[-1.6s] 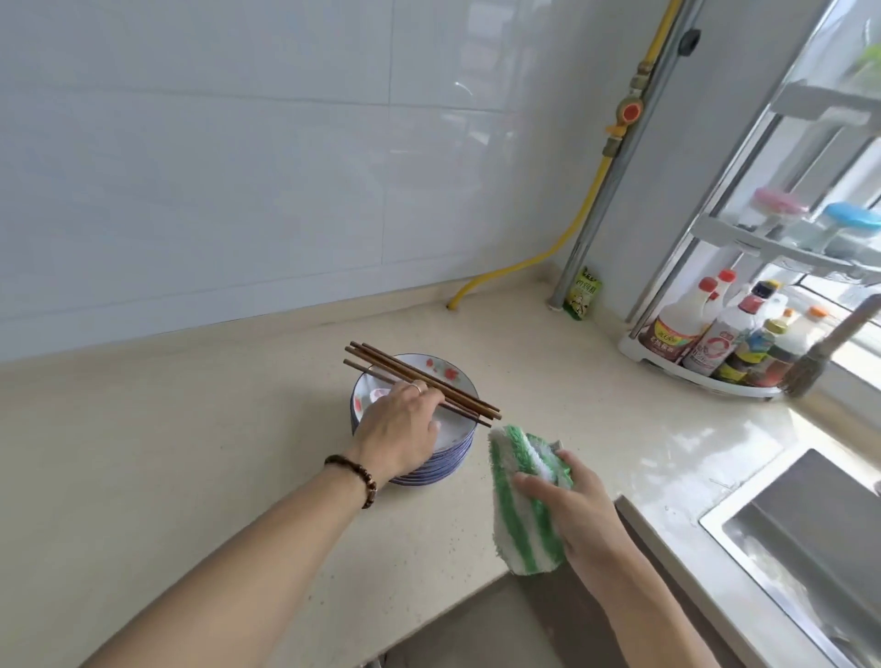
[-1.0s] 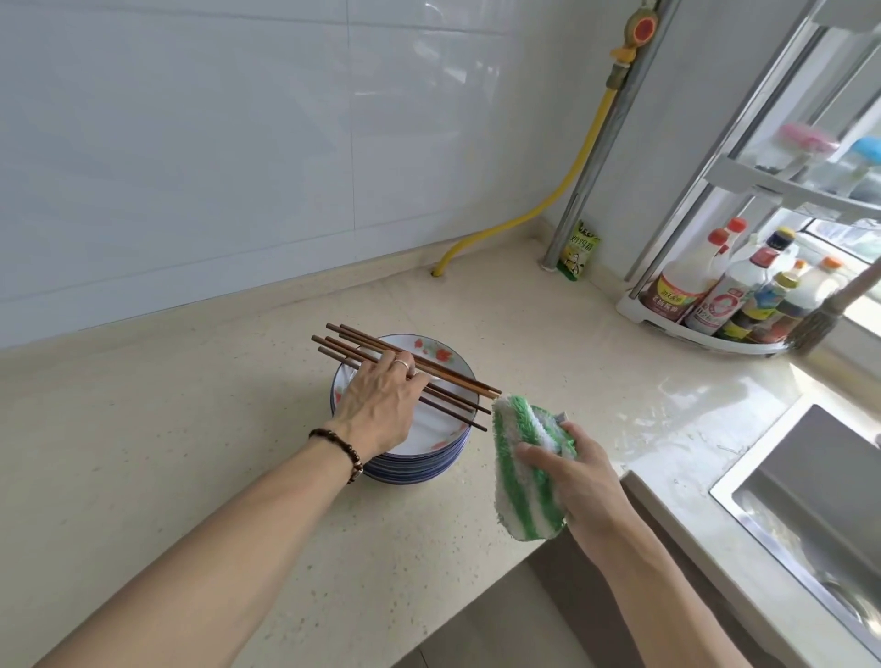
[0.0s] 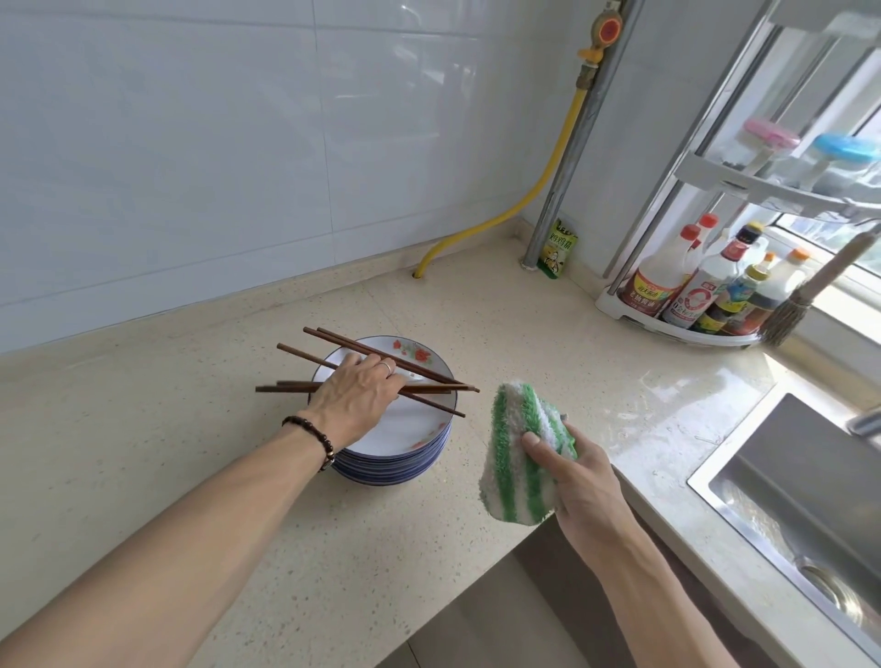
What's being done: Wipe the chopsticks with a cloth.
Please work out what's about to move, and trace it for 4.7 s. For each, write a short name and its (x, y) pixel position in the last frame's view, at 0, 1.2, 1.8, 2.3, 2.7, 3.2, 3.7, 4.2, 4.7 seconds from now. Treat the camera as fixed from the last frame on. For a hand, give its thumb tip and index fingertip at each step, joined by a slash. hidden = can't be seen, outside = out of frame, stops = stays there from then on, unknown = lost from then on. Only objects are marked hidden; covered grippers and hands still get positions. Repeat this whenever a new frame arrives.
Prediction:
green and white striped cloth: (522, 453) (561, 331) (469, 337) (364, 348) (342, 312) (347, 262) (277, 290) (344, 249) (172, 280)
bunch of brown wooden chopsticks: (365, 388) (439, 521) (491, 345) (380, 373) (277, 367) (179, 381) (134, 387) (135, 388) (117, 294)
left hand: (372, 399)/(389, 393) (549, 408)/(541, 440) (430, 379)/(440, 425) (314, 409)/(291, 460) (214, 394)/(197, 443) (75, 404)/(83, 468) (59, 402)/(55, 479) outside outside
right hand: (522, 440)/(522, 421) (528, 344)/(527, 344) (428, 345)/(424, 364) (349, 314)/(355, 331) (349, 259)/(334, 294) (364, 212)/(348, 247) (298, 241)/(262, 280) (353, 197)/(340, 240) (188, 209)/(163, 247)

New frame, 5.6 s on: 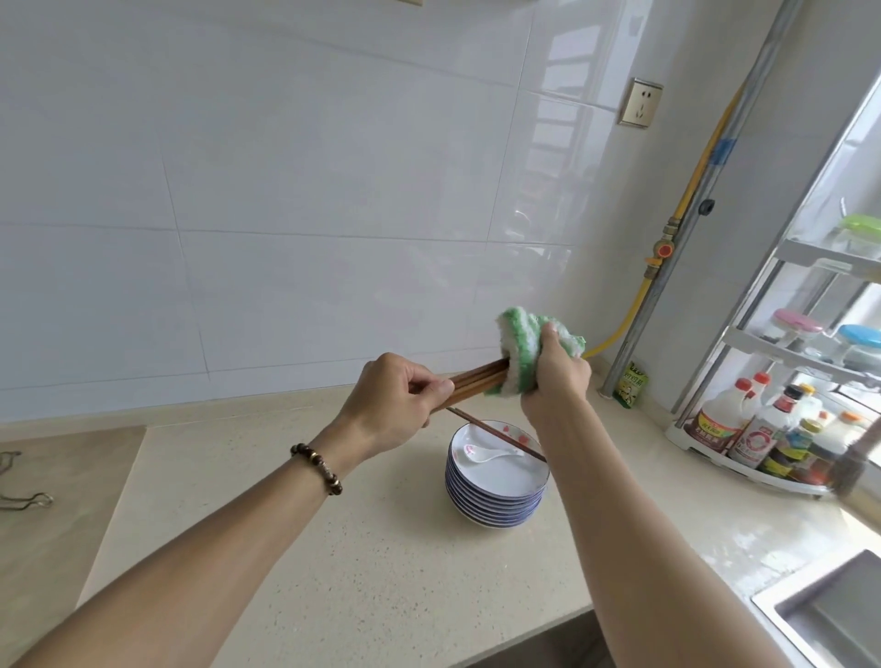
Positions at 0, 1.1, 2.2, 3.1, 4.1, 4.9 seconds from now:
green and white striped cloth: (531, 346) (527, 411) (518, 426) (491, 405) (468, 400) (471, 400)
bunch of brown wooden chopsticks: (486, 377) (486, 419) (439, 428) (487, 379) (472, 396) (436, 415)
left hand: (449, 379)/(444, 412) (424, 419)/(426, 402) (390, 431)/(383, 423) (447, 422)/(456, 454) (442, 427)/(444, 463) (429, 410)/(422, 437)
right hand: (539, 320)/(531, 338) (487, 405)/(476, 403) (474, 427)/(474, 427) (498, 346)/(491, 378) (450, 388)/(451, 400) (473, 369)/(464, 384)

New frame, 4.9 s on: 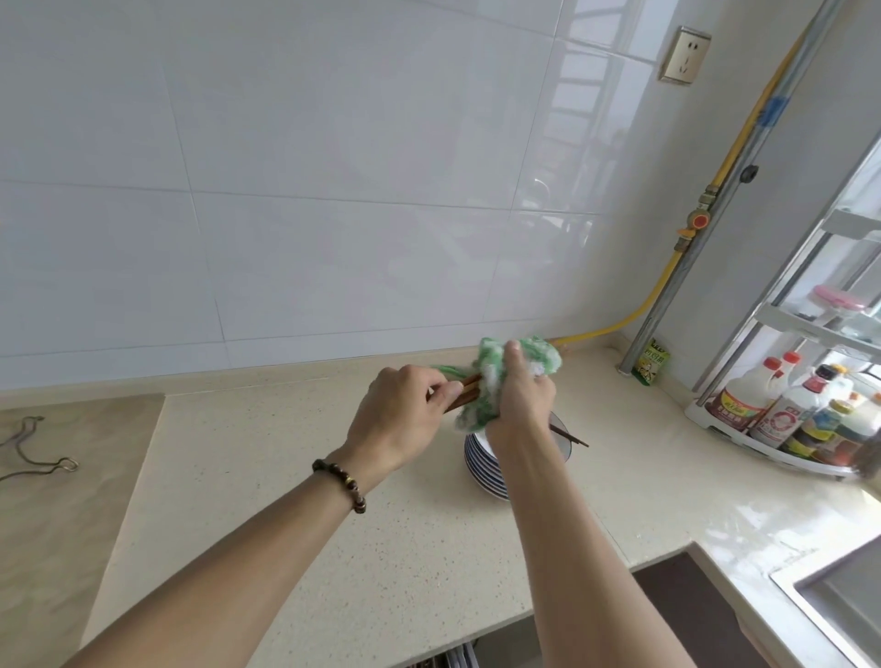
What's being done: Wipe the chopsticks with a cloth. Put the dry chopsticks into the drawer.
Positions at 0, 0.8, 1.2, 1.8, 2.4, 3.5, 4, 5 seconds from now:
green and white striped cloth: (502, 375) (501, 393) (483, 389) (506, 385) (563, 395) (723, 652) outside outside
bunch of brown wooden chopsticks: (471, 390) (462, 404) (477, 392) (503, 386) (515, 411) (618, 648) outside outside
left hand: (463, 384)/(456, 412) (441, 395)/(426, 426) (457, 383)/(442, 416) (475, 384)/(464, 421) (493, 401)/(477, 437) (594, 635)/outside outside outside
right hand: (506, 343)/(495, 359) (517, 362)/(511, 387) (509, 365)/(485, 386) (518, 353)/(508, 378) (581, 355)/(573, 385) (736, 596)/(735, 610) outside (558, 667)/outside

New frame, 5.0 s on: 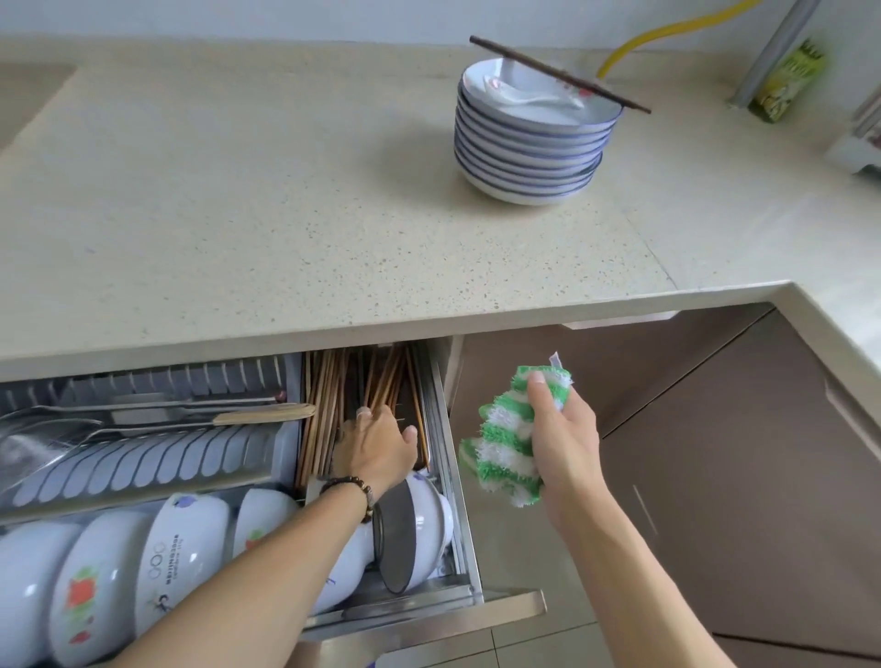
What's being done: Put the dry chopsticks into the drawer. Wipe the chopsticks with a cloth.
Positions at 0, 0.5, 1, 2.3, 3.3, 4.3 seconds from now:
green and white striped cloth: (513, 437) (648, 293) (693, 104) outside outside outside
pair of dark brown chopsticks: (559, 74) (559, 74) (559, 54) outside outside outside
left hand: (409, 425)/(390, 423) (510, 288)/(486, 275) (544, 39)/(571, 43) outside outside unknown
right hand: (531, 371)/(513, 393) (714, 196)/(663, 220) (754, 18)/(718, 56) outside outside outside

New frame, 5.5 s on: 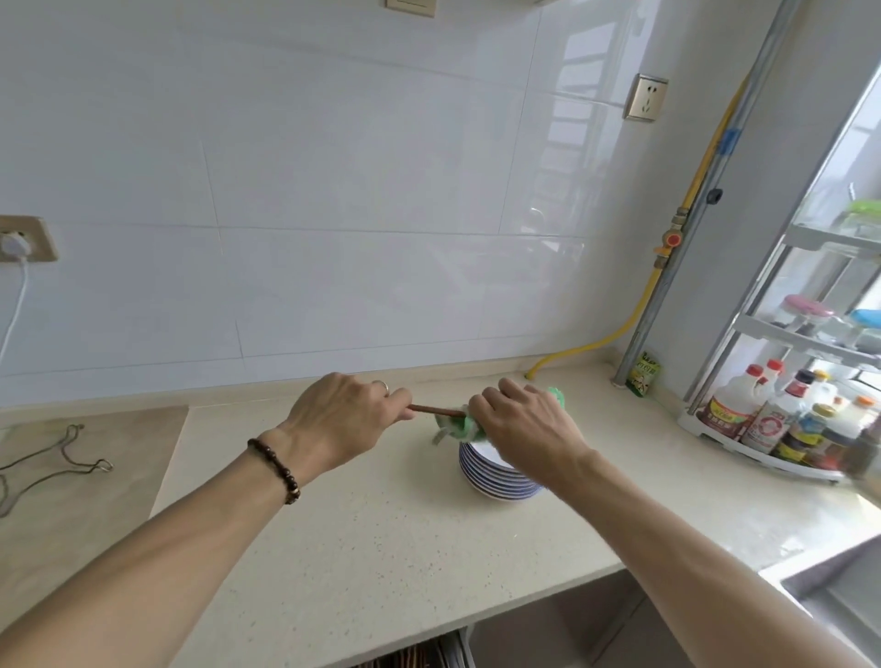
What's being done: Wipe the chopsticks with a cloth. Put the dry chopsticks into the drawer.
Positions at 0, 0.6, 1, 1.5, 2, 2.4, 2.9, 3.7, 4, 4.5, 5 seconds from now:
green and white striped cloth: (475, 423) (466, 432) (464, 448) (447, 459) (515, 473) (556, 517) (613, 625) outside outside (570, 660) (602, 541)
pair of dark brown chopsticks: (446, 412) (443, 426) (446, 440) (433, 446) (452, 458) (509, 494) (561, 607) outside (414, 651) hidden hidden
left hand: (408, 408)/(375, 415) (433, 422)/(415, 410) (416, 439)/(397, 444) (399, 453)/(381, 457) (403, 446)/(375, 455) (471, 484)/(437, 489) (521, 606)/(501, 607) outside outside outside/(497, 650) (520, 507)/(508, 497)
right hand: (501, 424)/(494, 423) (464, 428)/(474, 430) (468, 447)/(483, 446) (463, 453)/(471, 453) (521, 464)/(530, 467) (567, 514)/(579, 520) (624, 615)/(629, 609) outside outside (569, 636)/(581, 640) (609, 501)/(598, 509)

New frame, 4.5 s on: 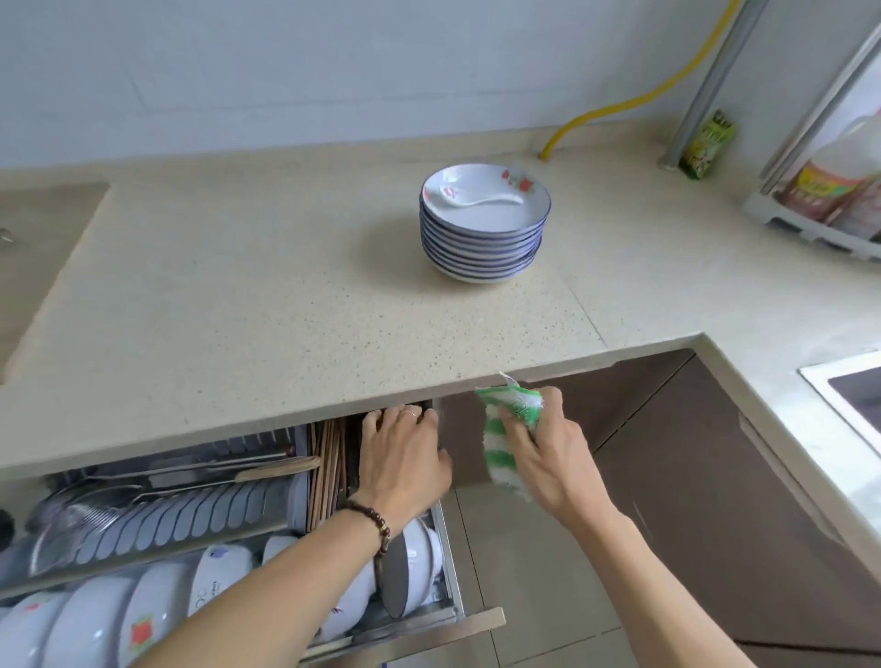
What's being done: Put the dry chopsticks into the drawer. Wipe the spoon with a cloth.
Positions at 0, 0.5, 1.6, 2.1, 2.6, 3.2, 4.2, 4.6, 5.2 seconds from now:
green and white striped cloth: (508, 430) (576, 297) (527, 149) (473, 117) (507, 87) (524, 84) (492, 60) (366, 114) (158, 61)
white ceramic soup spoon: (479, 198) (479, 198) (472, 148) (459, 66) (468, 55) (501, 63) (451, 22) (323, 70) (61, 15)
left hand: (442, 443)/(435, 422) (469, 261)/(459, 255) (480, 126)/(470, 109) (465, 76)/(456, 44) (463, 51)/(424, 58) (496, 51)/(469, 83) (433, 11)/(410, 42) (297, 59)/(263, 97) outside
right hand: (510, 406)/(527, 411) (597, 242)/(580, 259) (548, 125)/(545, 111) (479, 94)/(471, 102) (506, 68)/(520, 79) (514, 72)/(512, 64) (476, 36)/(475, 13) (355, 82)/(357, 89) (147, 44)/(166, 49)

